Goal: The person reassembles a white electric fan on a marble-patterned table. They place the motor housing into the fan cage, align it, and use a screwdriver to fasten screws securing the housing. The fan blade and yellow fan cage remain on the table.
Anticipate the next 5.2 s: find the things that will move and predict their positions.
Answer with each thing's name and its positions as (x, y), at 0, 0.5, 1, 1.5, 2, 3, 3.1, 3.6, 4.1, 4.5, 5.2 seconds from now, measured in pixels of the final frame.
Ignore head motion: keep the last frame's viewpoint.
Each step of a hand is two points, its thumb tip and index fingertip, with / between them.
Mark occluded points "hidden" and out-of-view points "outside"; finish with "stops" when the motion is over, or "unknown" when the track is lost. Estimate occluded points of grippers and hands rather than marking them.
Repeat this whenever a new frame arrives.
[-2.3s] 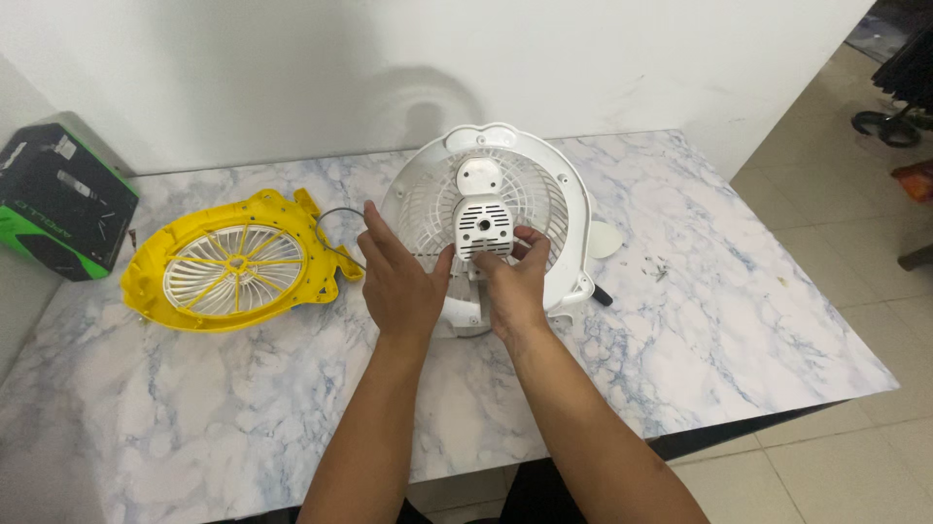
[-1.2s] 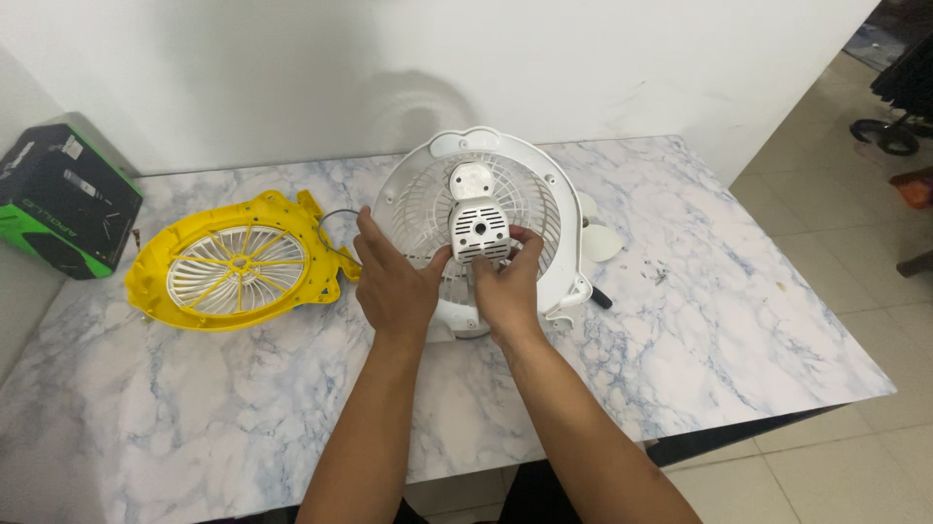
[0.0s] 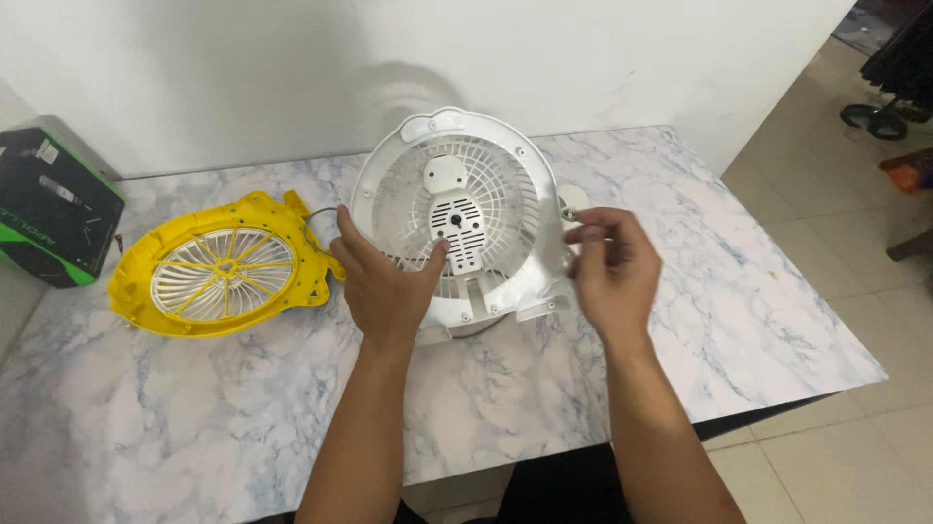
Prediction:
black screwdriver: hidden (605, 275) (523, 196) (495, 194) (488, 190) (491, 194) (488, 195) (492, 198) (489, 191) (495, 185) (486, 193)
left hand: (444, 247)/(338, 209) (439, 246)/(341, 213) (447, 247)/(350, 212) (445, 247)/(351, 211) (444, 249)/(354, 214) (442, 252)/(356, 213) (442, 251)/(361, 214) (444, 251)/(363, 213) (444, 249)/(358, 213) (444, 247)/(356, 212) (438, 246)/(347, 213)
right hand: (590, 231)/(581, 220) (601, 281)/(614, 275) (520, 206)/(534, 187) (492, 206)/(503, 183) (488, 198)/(504, 213) (493, 188)/(503, 216) (483, 196)/(503, 219) (492, 200)/(506, 216) (491, 192)/(500, 162) (500, 195)/(503, 158) (485, 206)/(495, 180)

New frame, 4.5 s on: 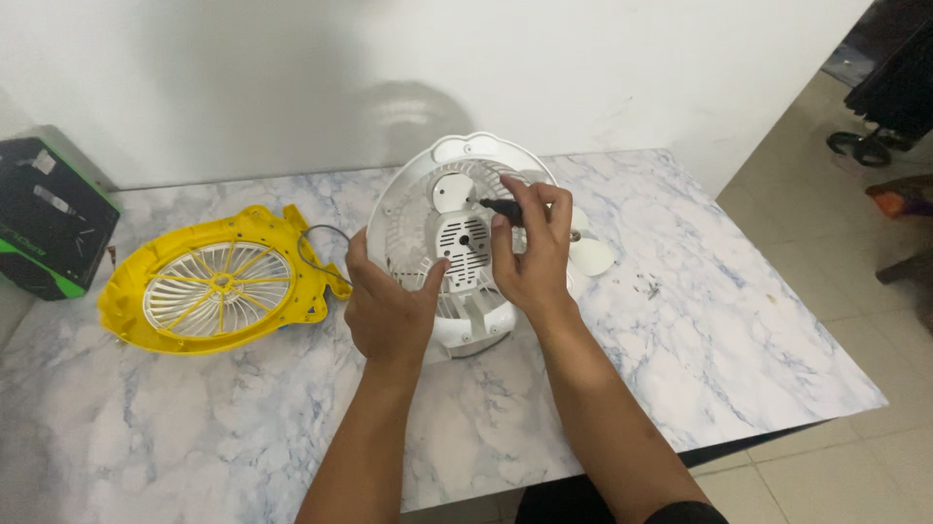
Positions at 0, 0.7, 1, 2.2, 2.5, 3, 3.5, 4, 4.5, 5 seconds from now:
white fan cage with stand: (464, 239) (462, 239) (465, 241) (464, 241) (463, 240) (462, 243) (465, 248) (471, 259) stops
white slotted motor cover: (462, 237) (458, 236) (462, 238) (461, 239) (459, 237) (459, 240) (462, 245) (465, 252) (470, 263) hidden
black screwdriver: (503, 207) (492, 214) (498, 212) (506, 212) (503, 207) (495, 213) (502, 220) (493, 228) (502, 234) (503, 235)
left hand: (447, 266)/(360, 232) (442, 266)/(351, 232) (444, 268)/(357, 233) (444, 269)/(358, 234) (443, 268)/(356, 233) (443, 269)/(358, 238) (441, 267)/(376, 235) (417, 292)/(371, 222) (412, 322)/(398, 217) (429, 272)/(404, 221)
right hand: (505, 216)/(509, 180) (490, 227)/(502, 202) (501, 228)/(509, 206) (506, 223)/(525, 204) (507, 224)/(522, 201) (502, 211)/(516, 218) (499, 218)/(508, 228) (503, 230)/(498, 238) (503, 236)/(498, 245) (506, 238)/(497, 239)

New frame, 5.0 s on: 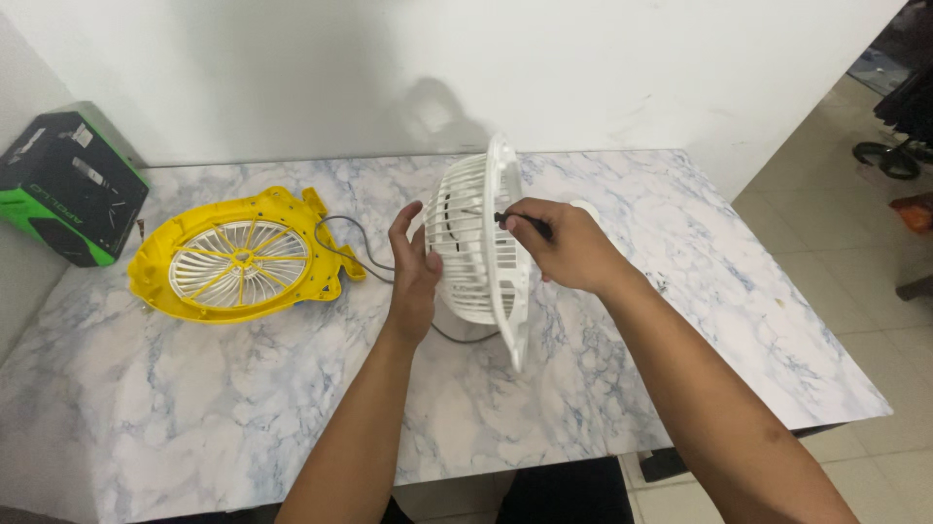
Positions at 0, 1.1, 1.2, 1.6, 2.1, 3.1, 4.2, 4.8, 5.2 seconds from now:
white fan cage with stand: (480, 243) (464, 251) (466, 251) (466, 253) (468, 253) (467, 258) (482, 258) (547, 273) (546, 271)
black screwdriver: (509, 218) (484, 225) (482, 224) (482, 226) (488, 224) (526, 234) (585, 331) stops
left hand: (438, 249)/(417, 204) (377, 242)/(421, 221) (387, 244)/(414, 215) (384, 244)/(410, 208) (386, 246)/(410, 210) (390, 246)/(418, 216) (443, 232)/(441, 212) (577, 267)/(522, 207) (575, 267)/(523, 208)
right hand: (511, 221)/(504, 223) (477, 234)/(486, 232) (476, 234)/(489, 231) (477, 237)/(488, 233) (483, 238)/(488, 228) (525, 243)/(535, 235) (505, 207)/(483, 206) (573, 218)/(535, 200) (567, 218)/(533, 204)

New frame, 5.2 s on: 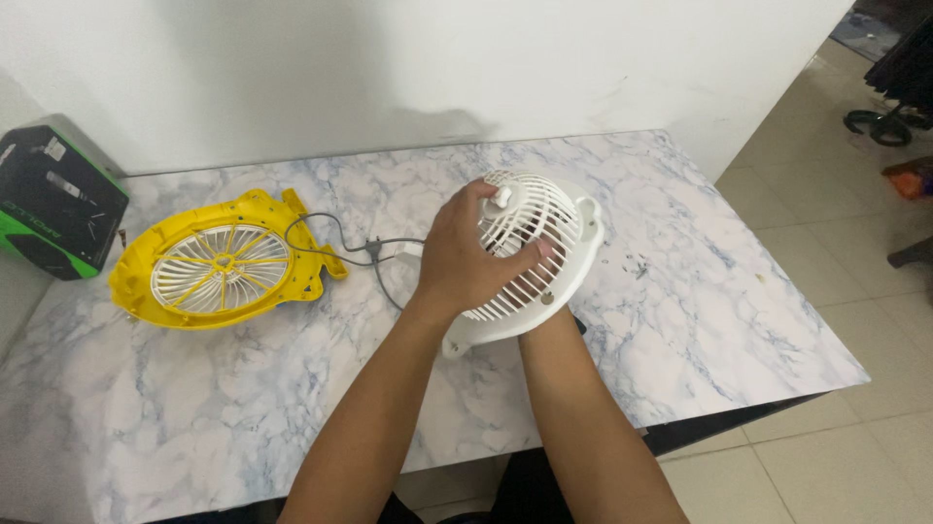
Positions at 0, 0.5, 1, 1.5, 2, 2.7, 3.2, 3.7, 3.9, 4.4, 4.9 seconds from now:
white fan cage with stand: (522, 256) (439, 218) (398, 219) (395, 217) (394, 221) (386, 223) (403, 231) (421, 224) (424, 225) (411, 223) (413, 228)
white slotted motor cover: hidden (468, 259) (430, 264) (418, 259) (422, 258) (440, 222) (415, 196) (410, 204) (410, 202) (404, 214) (396, 223)
left hand: (547, 251)/(494, 193) (419, 191)/(395, 168) (343, 197)/(351, 183) (337, 197)/(348, 180) (337, 198)/(350, 180) (378, 268)/(317, 183) (348, 259)/(318, 186) (336, 241)/(340, 197) (335, 242)/(344, 202) (319, 239)/(337, 207) (305, 243)/(342, 211)
right hand: (544, 202)/(509, 189) (500, 210)/(489, 209) (425, 238)/(422, 220) (428, 277)/(393, 215) (435, 289)/(411, 223) (423, 252)/(430, 205) (397, 236)/(426, 191) (392, 246)/(435, 202) (389, 239)/(435, 198) (399, 260)/(429, 191) (384, 274)/(409, 191)

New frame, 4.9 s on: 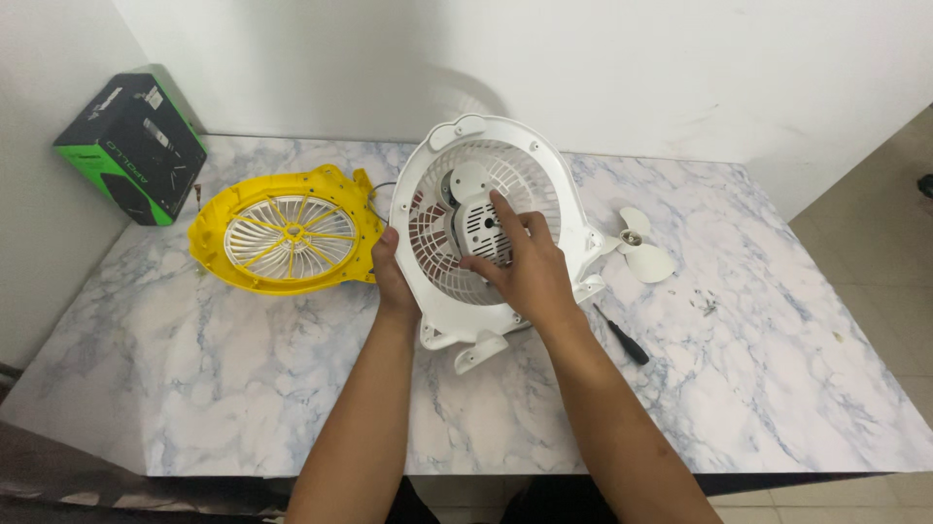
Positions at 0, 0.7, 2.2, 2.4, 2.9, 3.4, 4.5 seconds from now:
white slotted motor cover: (481, 221) (481, 233) (646, 297) stops
right hand: (460, 269)/(494, 193) (465, 285)/(505, 205) (640, 333)/(673, 286) (641, 319)/(679, 264) (465, 267)/(502, 224) (463, 264)/(504, 220) (468, 255)/(513, 213)

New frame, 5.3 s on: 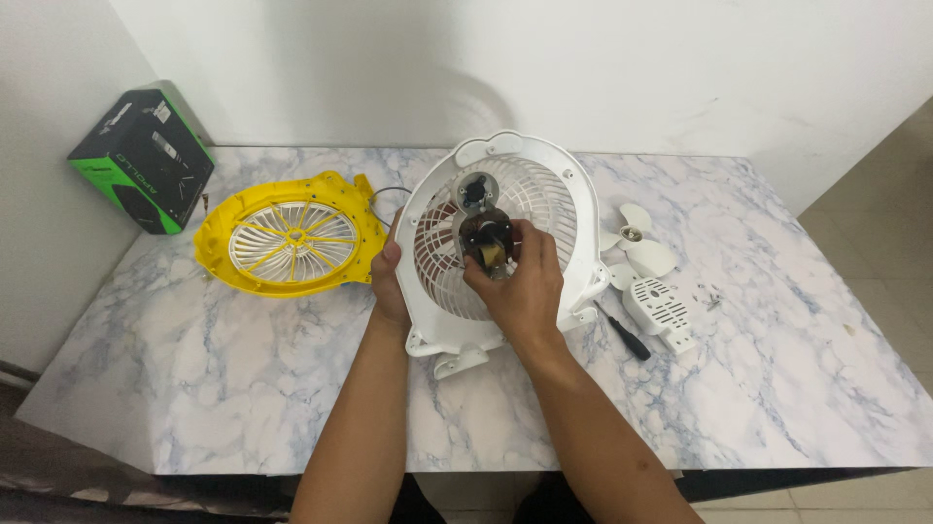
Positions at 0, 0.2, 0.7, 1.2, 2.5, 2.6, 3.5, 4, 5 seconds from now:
right hand: (469, 262)/(515, 219) (471, 263)/(517, 220) (470, 264)/(513, 220) (471, 263)/(513, 220) (469, 266)/(511, 223) (465, 267)/(510, 219) (475, 263)/(503, 223) (473, 265)/(502, 237) (496, 261)/(499, 238)

